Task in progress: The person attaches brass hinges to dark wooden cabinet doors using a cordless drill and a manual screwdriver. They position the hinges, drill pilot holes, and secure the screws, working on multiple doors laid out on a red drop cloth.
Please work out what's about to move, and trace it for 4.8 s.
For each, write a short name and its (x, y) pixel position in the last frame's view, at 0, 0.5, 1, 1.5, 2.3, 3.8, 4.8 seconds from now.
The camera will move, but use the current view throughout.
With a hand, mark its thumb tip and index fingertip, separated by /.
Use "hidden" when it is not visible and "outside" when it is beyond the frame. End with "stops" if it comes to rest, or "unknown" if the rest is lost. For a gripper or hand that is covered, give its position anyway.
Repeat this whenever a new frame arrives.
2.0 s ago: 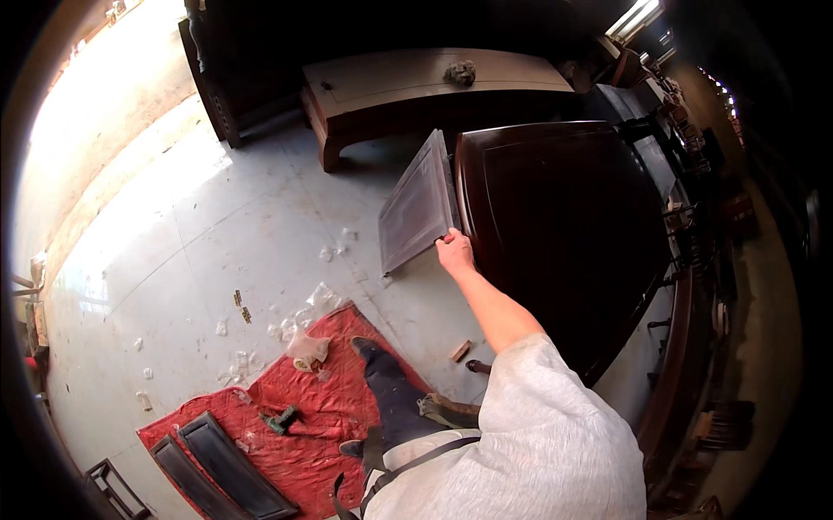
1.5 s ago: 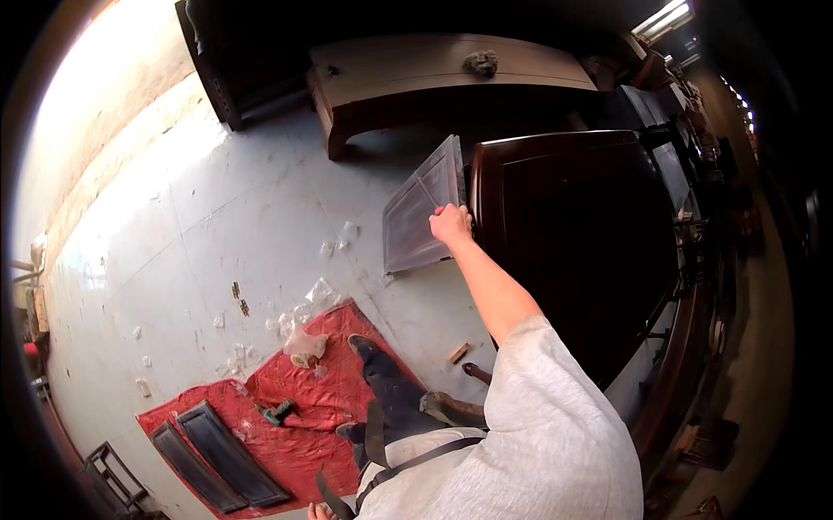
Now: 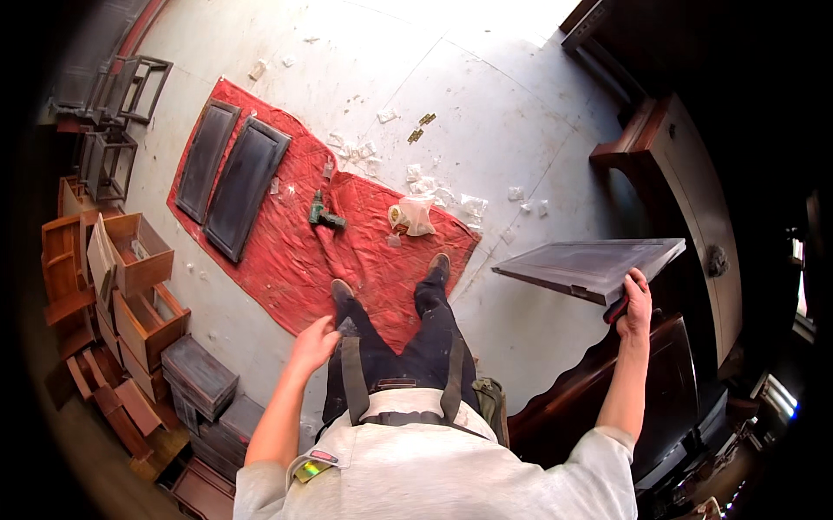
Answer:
dark wooden cabinet door: (592, 266) (482, 256) (311, 240) (266, 217) (267, 200) (272, 192) (270, 191)
red-handled screwdriver: (623, 300) (506, 312) (277, 204) (383, 250) (386, 254) hidden (383, 250)
left hand: (338, 334)/(328, 317) (406, 299)/(400, 264) (254, 271)/(247, 254) (234, 245)/(231, 234) (245, 222)/(241, 211) (248, 220)/(247, 213) (252, 203)/(245, 187)
right hand: (626, 276)/(628, 271) (544, 289)/(534, 270) (307, 183)/(331, 171) (387, 258)/(392, 263) (395, 254)/(400, 257) (405, 224)/(406, 221) (380, 214)/(381, 215)

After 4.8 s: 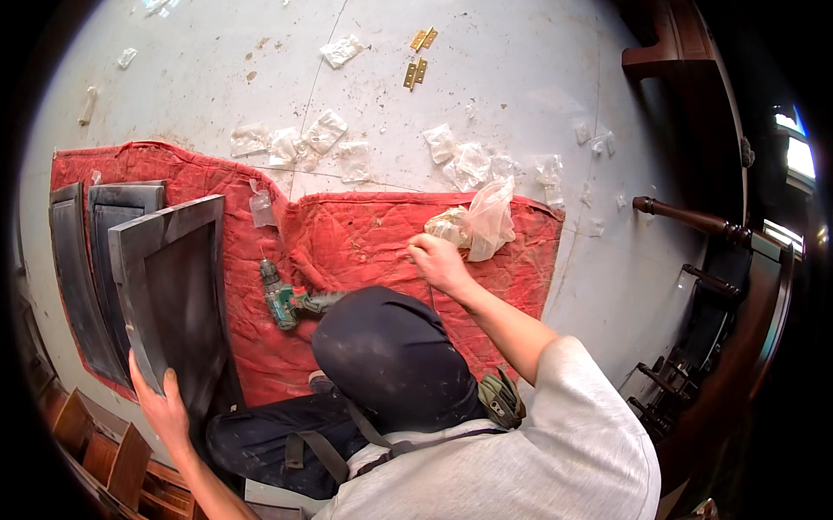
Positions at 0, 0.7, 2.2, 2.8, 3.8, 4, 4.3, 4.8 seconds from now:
dark wooden cabinet door: (180, 312) (178, 303) (173, 356) (178, 427) (183, 385) (184, 381) (184, 376) (183, 372)
brass hinge: (415, 74) (415, 74) (320, 133) (116, 339) (124, 332) (134, 329) (122, 331) (125, 320)
left hand: (164, 372)/(132, 348) (151, 329)/(123, 304) (174, 322)/(138, 299) (156, 327)/(141, 312) (141, 314)/(151, 308) (144, 305)/(155, 303) (145, 293)/(156, 296) (145, 284)/(159, 285)
right hand: (409, 249)/(407, 247) (379, 223)/(382, 223) (330, 134)/(329, 137) (137, 313)/(140, 301) (155, 322)/(176, 316) (142, 267)/(164, 263) (144, 309)/(152, 298) (173, 331)/(179, 315)

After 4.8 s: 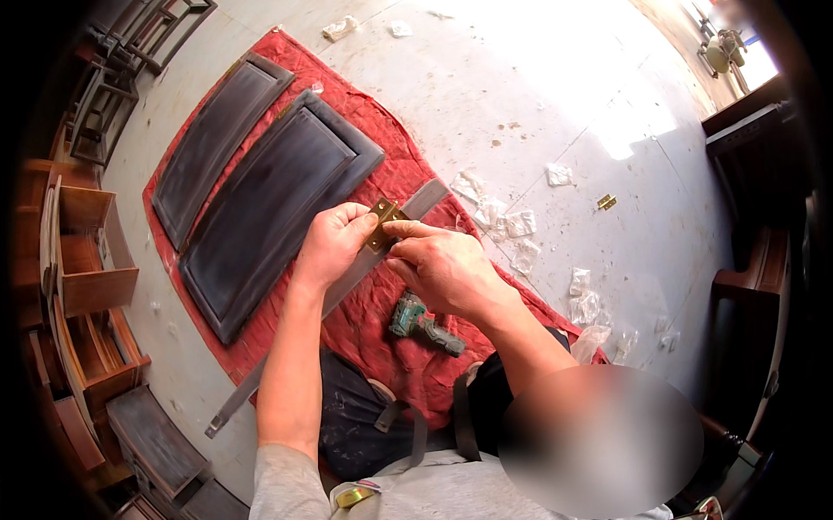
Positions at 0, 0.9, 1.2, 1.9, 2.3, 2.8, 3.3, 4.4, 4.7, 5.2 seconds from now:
dark wooden cabinet door: (332, 296) (330, 303) (320, 296) (306, 313) (311, 306) (325, 305) (337, 292) stops
green cordless drill: (415, 321) (415, 321) (408, 314) (410, 316) (542, 371) (564, 307) (529, 260) (518, 266) (549, 301) (556, 287)
brass hinge: (383, 224) (390, 221) (395, 222) (404, 217) (403, 220) (405, 216) (399, 219) (395, 222) stops
left hand: (373, 213)/(378, 224) (375, 225)/(370, 226) (383, 227)/(377, 228) (388, 219)/(383, 219) (388, 218)/(387, 227) (388, 223)/(381, 224) (385, 224)/(377, 228) (385, 225)/(380, 230) (376, 219)/(371, 230) (381, 225)/(375, 230)
right hand: (391, 266)/(399, 259) (415, 313)/(428, 309) (426, 323)/(431, 308) (427, 338)/(440, 318) (543, 448)/(531, 382) (550, 356)/(543, 297) (510, 313)/(508, 274) (504, 326)/(498, 278) (529, 356)/(523, 301) (533, 343)/(530, 292)

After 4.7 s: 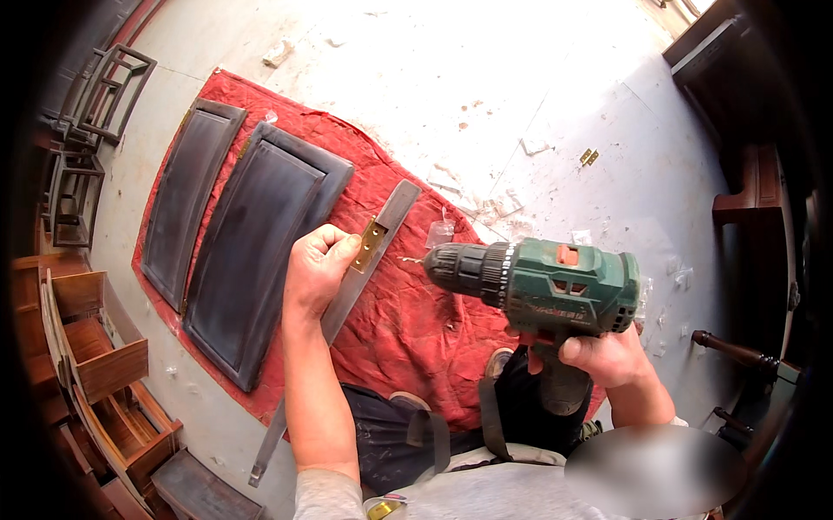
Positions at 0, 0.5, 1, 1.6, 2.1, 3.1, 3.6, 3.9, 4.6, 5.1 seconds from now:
dark wooden cabinet door: (332, 322) (332, 321) (334, 323) (333, 326) (327, 333) (318, 338) (303, 352) stops
green cordless drill: (553, 292) (556, 275) (490, 247) (473, 232) (464, 229) (445, 218) (406, 202) stops
brass hinge: (368, 244) (370, 239) (378, 233) (381, 230) stops
right hand: (546, 349)/(526, 291) (547, 335)/(532, 279) (486, 305)/(471, 260) (471, 284)/(461, 246) (463, 281)/(455, 245) (443, 272)/(440, 237) (409, 264)/(415, 237) (414, 267)/(419, 237) (413, 265)/(405, 223) (410, 262)/(412, 234)

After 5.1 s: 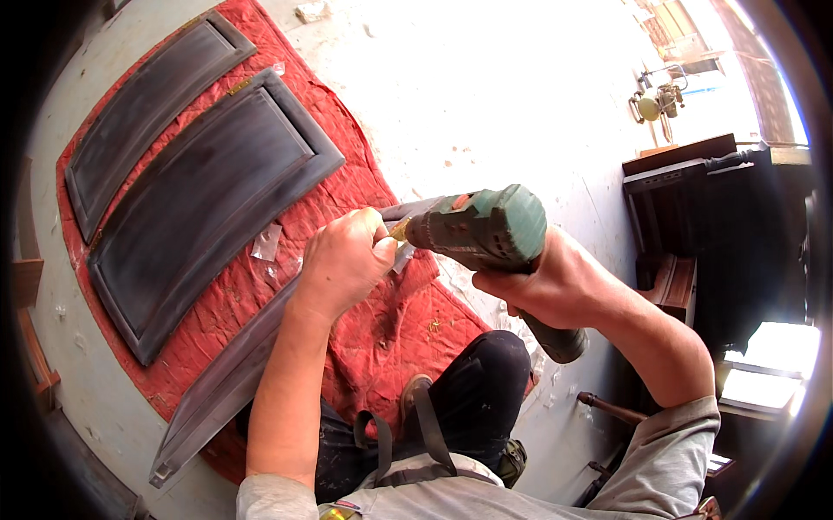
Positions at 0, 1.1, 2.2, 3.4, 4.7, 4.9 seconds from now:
dark wooden cabinet door: (263, 341) (309, 327) (350, 288) (351, 281) (264, 353) (262, 349)
green cordless drill: (487, 231) (519, 259) (473, 320) (461, 306) stops
brass hinge: (398, 231) (394, 235) (368, 230) (347, 235) (400, 240) (401, 239)
left hand: (385, 240)/(371, 241) (386, 239)/(373, 238) (358, 234)/(351, 240) (339, 235)/(334, 240) (387, 247)/(371, 246) (388, 246)/(374, 243)
right hand: (479, 281)/(472, 256) (476, 262)/(482, 254) (455, 346)/(479, 319) (423, 331)/(427, 326) (417, 242)/(408, 238) (415, 240)/(411, 237)

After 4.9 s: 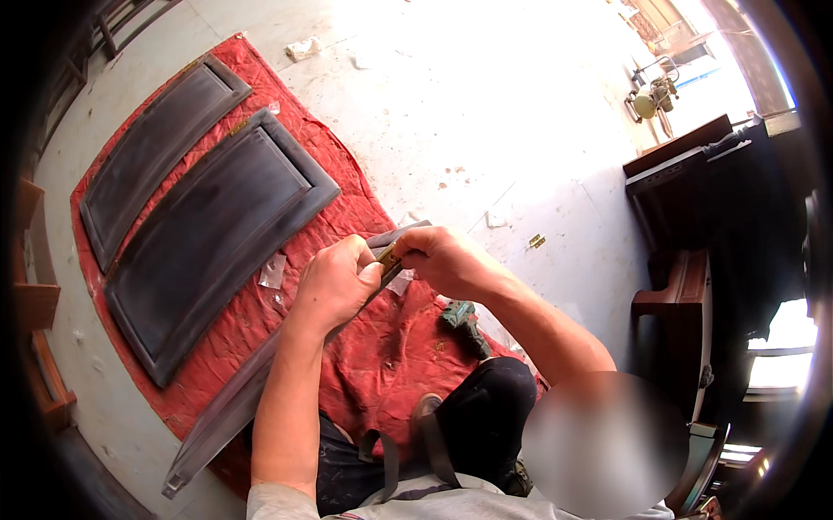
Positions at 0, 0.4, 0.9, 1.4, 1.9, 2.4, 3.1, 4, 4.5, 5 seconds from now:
dark wooden cabinet door: (263, 364) (262, 364) (260, 366) (264, 366) (266, 365) (319, 336) (322, 328) (314, 284) (320, 291) (334, 312)
brass hinge: (388, 259) (388, 262) (385, 262) (387, 260) (384, 259) (376, 257) (374, 255) (295, 223) (303, 241) (363, 250)
left hand: (376, 266)/(364, 264) (376, 265)/(362, 263) (378, 265)/(365, 260) (382, 262)/(363, 260) (383, 260)/(361, 262) (375, 259)/(362, 261) (359, 261)/(352, 263) (288, 233)/(290, 233) (300, 246)/(300, 240) (349, 257)/(364, 237)
right hand: (402, 259)/(398, 256) (401, 252)/(398, 255) (400, 255)/(398, 258) (401, 256)/(403, 254) (401, 261)/(405, 259) (395, 255)/(401, 254) (474, 274)/(478, 262) (442, 428)/(445, 429) (413, 441)/(417, 439) (461, 447)/(459, 438)

